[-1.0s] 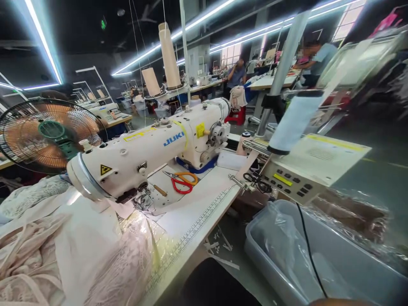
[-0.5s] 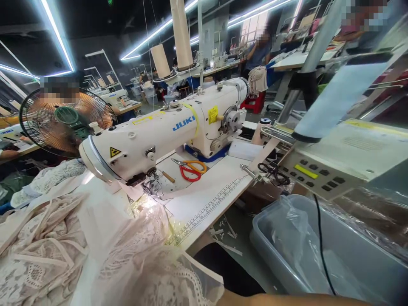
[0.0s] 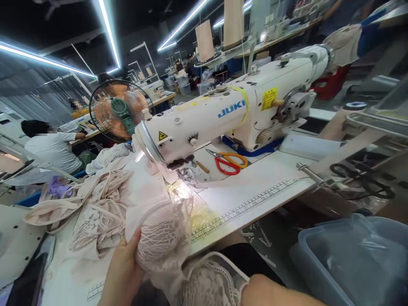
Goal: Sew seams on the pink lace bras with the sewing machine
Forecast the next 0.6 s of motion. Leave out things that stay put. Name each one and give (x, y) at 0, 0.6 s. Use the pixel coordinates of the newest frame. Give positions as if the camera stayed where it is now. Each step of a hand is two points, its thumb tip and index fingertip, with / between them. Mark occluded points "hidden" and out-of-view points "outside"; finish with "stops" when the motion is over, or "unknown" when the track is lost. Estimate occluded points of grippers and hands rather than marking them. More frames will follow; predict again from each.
pink lace bra: (175, 259) (187, 244)
left hand: (143, 229)/(145, 219) (179, 242)/(182, 243)
right hand: outside (198, 234)/(215, 234)

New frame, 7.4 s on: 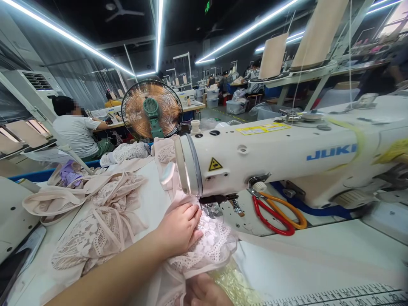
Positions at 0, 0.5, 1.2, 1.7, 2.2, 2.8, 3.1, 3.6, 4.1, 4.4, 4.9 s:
pink lace bra: (194, 251) (191, 248) (176, 237) (170, 236) (169, 223) (166, 208) (163, 204) (162, 199) (164, 210) (164, 211) (173, 245)
left hand: (203, 234)/(201, 212) (200, 226)/(197, 208) (167, 236)/(181, 232) (208, 272)/(217, 258) (209, 264)/(215, 245) (194, 227)/(205, 224) (192, 221)/(203, 221) (192, 210)/(201, 210) (163, 252)/(176, 246) (161, 247)/(161, 253) (193, 226)/(187, 225)

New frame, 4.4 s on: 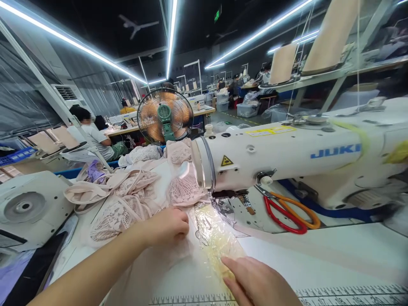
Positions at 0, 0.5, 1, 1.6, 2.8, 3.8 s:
pink lace bra: (180, 204) (189, 232) (195, 236) (195, 225) (197, 224) (197, 216)
left hand: (178, 235)/(178, 239) (206, 218)/(201, 216) (198, 215)/(200, 211) (209, 227)/(217, 218) (210, 211)/(209, 216) (192, 243)/(193, 209)
right hand: (232, 272)/(222, 267) (204, 266)/(199, 270) (221, 264)/(229, 284) (227, 269)/(239, 287) (227, 250)/(239, 260) (230, 239)/(225, 235)

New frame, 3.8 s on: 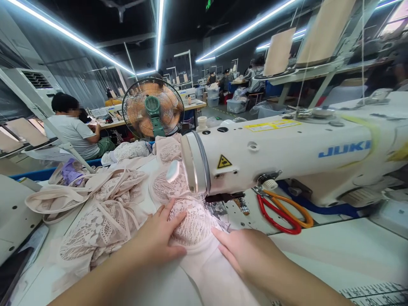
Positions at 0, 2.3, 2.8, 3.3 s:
pink lace bra: (188, 221) (182, 198) (178, 188) (177, 184)
left hand: (182, 253)/(184, 212) (219, 293)/(223, 261) (205, 253)/(213, 242) (201, 236)/(209, 233)
right hand: (223, 245)/(217, 240) (252, 275)/(236, 272) (240, 259)/(222, 246) (229, 247)/(215, 228)

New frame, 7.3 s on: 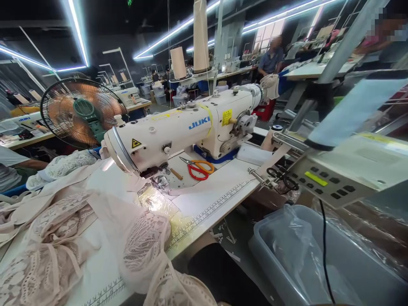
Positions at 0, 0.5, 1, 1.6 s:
pink lace bra: hidden hidden (146, 265) (158, 254)

